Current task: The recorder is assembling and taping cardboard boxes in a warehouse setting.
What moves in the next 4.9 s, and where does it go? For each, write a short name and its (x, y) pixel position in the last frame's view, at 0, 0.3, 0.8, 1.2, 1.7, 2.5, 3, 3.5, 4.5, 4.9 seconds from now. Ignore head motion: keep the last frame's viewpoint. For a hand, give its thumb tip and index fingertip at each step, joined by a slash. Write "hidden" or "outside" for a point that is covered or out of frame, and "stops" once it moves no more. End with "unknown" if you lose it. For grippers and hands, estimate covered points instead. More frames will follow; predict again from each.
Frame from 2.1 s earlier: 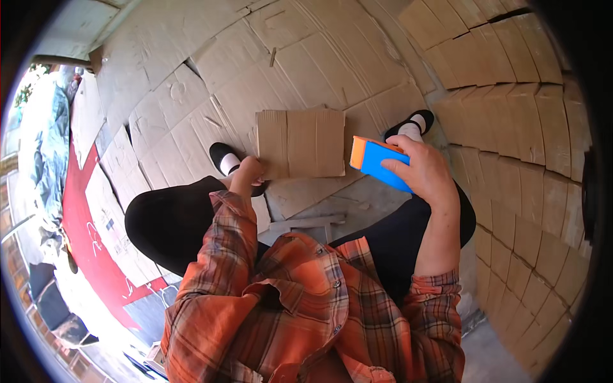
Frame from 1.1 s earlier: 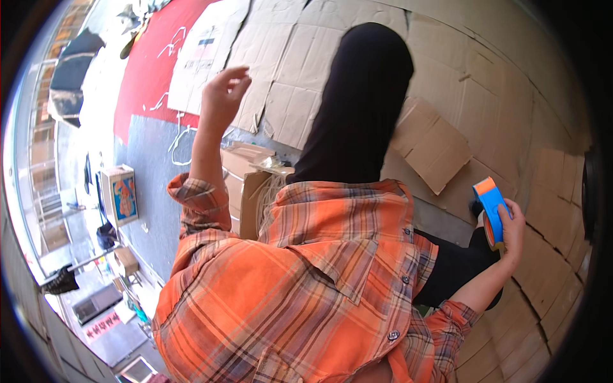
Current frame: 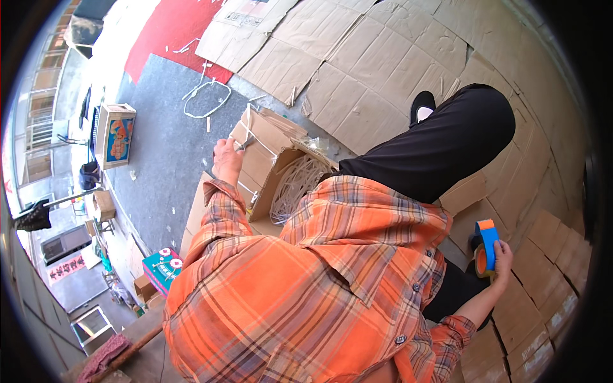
blue and orange tape dispenser: (485, 247) (486, 246) (483, 243) (479, 240) (451, 229) (445, 237) (442, 226) (445, 229) (445, 234) (443, 235)
bundle of flattened cardboard boxes: (257, 153) (257, 153) (257, 153) (257, 153) (257, 153) (257, 153) (236, 148) (257, 143) (324, 52) (394, 53)
thin dark knife with a white cord loop: (243, 145) (218, 151) (248, 88) (359, 104) (359, 119) (358, 145) stops
left hand: (241, 152)/(234, 142) (239, 152)/(237, 151) (249, 92)/(248, 89) (358, 104)/(357, 104) (358, 141)/(357, 138) (339, 107)/(334, 95) (244, 155)/(240, 158) (238, 129)/(241, 133) (265, 21)/(267, 21) (374, 36)/(376, 36)
right hand: (496, 241)/(497, 240) (497, 242)/(497, 241) (490, 240)/(491, 238) (481, 245)/(486, 240) (448, 232)/(462, 234) (456, 231)/(460, 230) (455, 217)/(456, 215) (461, 218)/(461, 216) (463, 216)/(464, 214) (462, 220)/(462, 218)

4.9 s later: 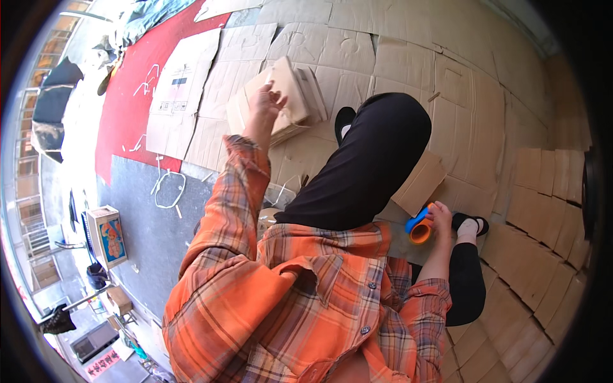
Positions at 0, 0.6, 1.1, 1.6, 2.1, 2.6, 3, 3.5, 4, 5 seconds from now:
bundle of flattened cardboard boxes: (278, 101) (279, 108) (279, 107) (282, 103) (279, 106) (280, 114) (279, 116) (276, 117) (275, 113) (477, 130)
white plastic binding string: hidden (305, 98) (305, 98) (305, 95) (295, 89) (286, 104) (286, 107) (288, 106) (276, 96) (470, 102)
white plastic binding string: hidden (257, 117) (255, 108) (260, 102) (248, 119) (246, 101) (247, 101) (256, 105) (255, 88) (449, 67)
left hand: (271, 83)/(272, 82) (258, 130)/(251, 128) (263, 131)/(260, 134) (307, 105)/(283, 106) (296, 112)/(289, 112) (271, 124)/(261, 110) (276, 129)/(240, 107) (272, 129)/(264, 128) (250, 104)/(245, 102) (426, 82)/(415, 63)
right hand: (432, 204)/(434, 201) (429, 200)/(430, 198) (428, 203)/(430, 200) (425, 204)/(427, 200) (423, 199)/(424, 196) (424, 201)/(426, 198) (423, 203)/(425, 200) (471, 157)/(474, 148) (467, 189)/(471, 176) (459, 184)/(472, 170)

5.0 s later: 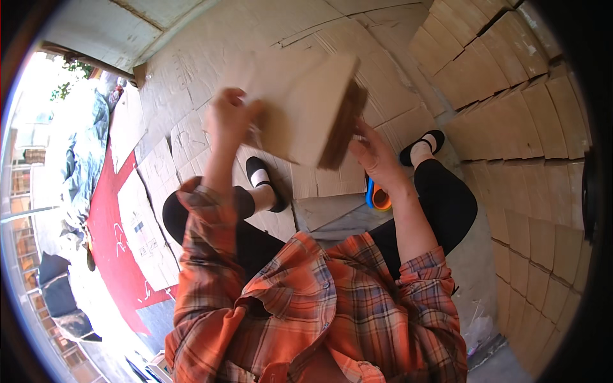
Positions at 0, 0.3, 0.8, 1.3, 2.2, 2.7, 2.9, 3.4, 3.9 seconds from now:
bundle of flattened cardboard boxes: (292, 107) (319, 151) (318, 163) stops
thin dark knife with a white cord loop: hidden hidden hidden hidden hidden hidden hidden (219, 220) (229, 178)
white plastic binding string: (292, 81) (330, 134) (339, 156) stops
white plastic binding string: (251, 79) (294, 124) (302, 151) (274, 169) stops
left hand: (255, 104)/(240, 97) (306, 154)/(295, 148) (325, 181)/(316, 173) (235, 157)/(224, 142) (274, 246)/(272, 244) (229, 227)/(228, 227) (260, 240)/(252, 239) (221, 219)/(227, 218) (221, 184)/(225, 159)
right hand: (350, 145)/(357, 120) (369, 172)/(362, 146) (377, 163)/(375, 161) (371, 158)/(373, 150) (397, 168)/(398, 157) (385, 160)/(385, 151) (382, 163)/(381, 154) (382, 160)/(380, 153) (310, 165)/(299, 163)

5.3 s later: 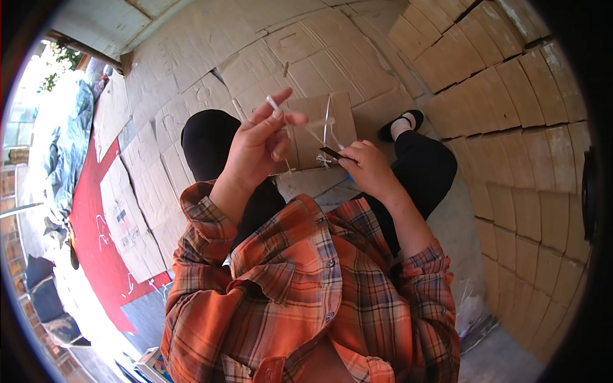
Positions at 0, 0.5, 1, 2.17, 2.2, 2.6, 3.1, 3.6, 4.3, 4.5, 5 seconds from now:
thin dark knife with a white cord loop: (333, 154) (383, 121) (358, 112) (483, 209) (484, 211) (435, 113) (334, 85) (313, 143) (371, 155) (347, 145) (340, 153)
left hand: (275, 112)/(288, 94) (313, 110)/(312, 97) (357, 116)/(362, 126) (468, 208)/(464, 214) (471, 209)/(468, 216) (426, 120)/(423, 121) (324, 89)/(324, 88) (314, 141)/(320, 137) (311, 160)/(307, 149) (326, 168)/(320, 156) (328, 164)/(319, 160)
right hand: (343, 161)/(340, 153) (387, 132)/(383, 117) (361, 125)/(365, 119) (286, 184)/(275, 189) (286, 188)/(275, 190) (288, 230)/(280, 211) (281, 186)/(286, 162) (339, 149)/(342, 148) (366, 140)/(364, 147) (349, 150)/(352, 151) (343, 157)/(347, 158)

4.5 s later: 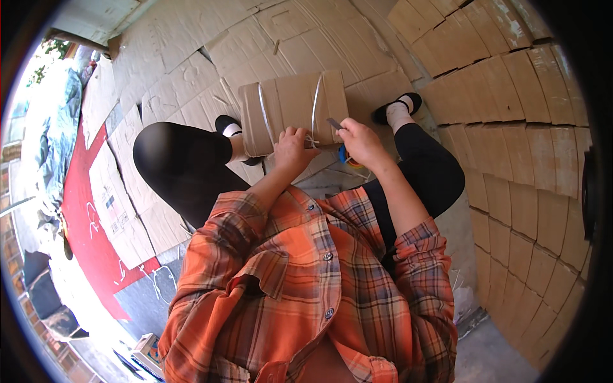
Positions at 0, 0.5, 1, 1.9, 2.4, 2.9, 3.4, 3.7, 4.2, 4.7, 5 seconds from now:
thin dark knife with a white cord loop: (337, 125) (329, 134) (325, 135) (321, 146) (318, 145) (319, 138) (301, 134) (281, 142) (277, 151) stops
white plastic binding string: (315, 106) (320, 105) (320, 104) (320, 110) (314, 106) (299, 136) (309, 169) hidden hidden hidden hidden
left hand: (314, 149)/(308, 136) (316, 146)/(308, 141) (325, 143)/(324, 150) (319, 148)/(321, 152) (321, 156)/(319, 156) (319, 230)/(318, 233) (286, 155)/(268, 153) (276, 157)/(268, 157) (273, 157)/(268, 158) stops
right hand: (338, 131)/(342, 132) (333, 139)/(337, 139) (329, 141)/(325, 145) (334, 152)/(331, 151) (328, 152)/(327, 152) (324, 143)/(323, 145) (308, 138)/(308, 140) (292, 146)/(290, 146) (287, 153)/(286, 155) (279, 157)/(278, 159) (284, 155)/(284, 155)

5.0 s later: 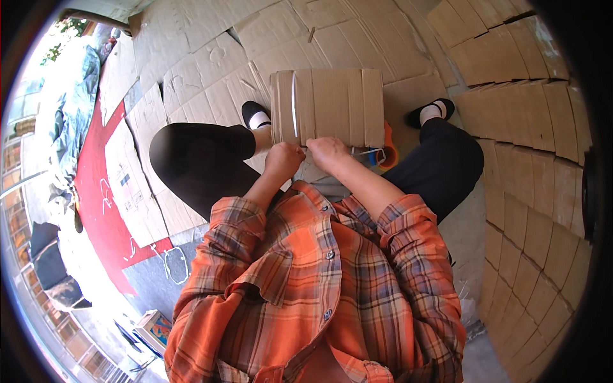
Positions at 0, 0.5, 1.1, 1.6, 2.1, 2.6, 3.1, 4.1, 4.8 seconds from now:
thin dark knife with a white cord loop: (305, 147) (313, 131) (345, 151) (322, 220) (425, 208) (440, 200) (425, 161) (375, 154) (399, 139)
white plastic binding string: hidden hidden (218, 164) (177, 254) (351, 150) (390, 191) (370, 160) (305, 156) (157, 226)
white plastic binding string: (294, 107) (317, 150) (219, 159) (177, 255) (345, 118) (389, 190) (370, 144) (306, 155) (157, 225)
left hand: (302, 155)/(299, 154) (315, 153)/(313, 159) (70, 182)/(101, 188) (32, 282)/(30, 275) (189, 88)/(149, 69) (375, 209)/(401, 173) (345, 163)/(346, 170) (234, 109)/(251, 118) (101, 240)/(106, 236)
right hand: (314, 150)/(314, 149) (318, 137)/(318, 139) (306, 118)/(287, 105) (307, 236)/(308, 223) (405, 215)/(396, 205) (420, 219)/(403, 221) (416, 160)/(401, 160) (360, 158)/(349, 160) (386, 138)/(373, 141)

